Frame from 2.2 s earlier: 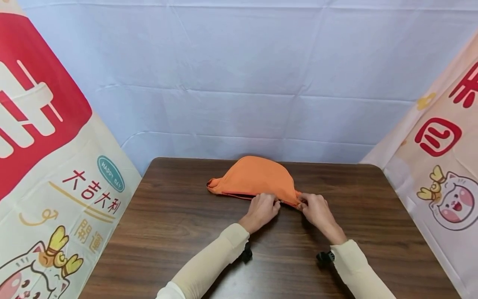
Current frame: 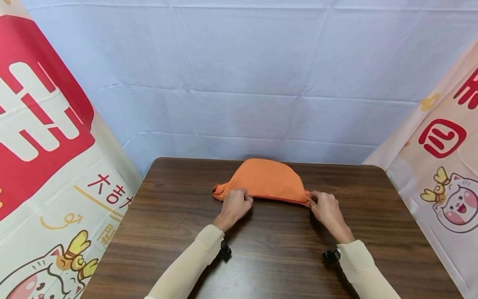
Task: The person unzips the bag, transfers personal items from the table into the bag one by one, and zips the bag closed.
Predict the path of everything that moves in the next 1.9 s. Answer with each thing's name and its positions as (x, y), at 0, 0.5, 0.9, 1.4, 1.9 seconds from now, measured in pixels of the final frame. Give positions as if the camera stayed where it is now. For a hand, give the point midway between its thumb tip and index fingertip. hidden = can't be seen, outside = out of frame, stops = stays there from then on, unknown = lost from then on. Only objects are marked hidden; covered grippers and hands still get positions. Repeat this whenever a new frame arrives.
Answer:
left hand: (251, 200) (247, 200) (244, 201) (238, 201) (233, 202)

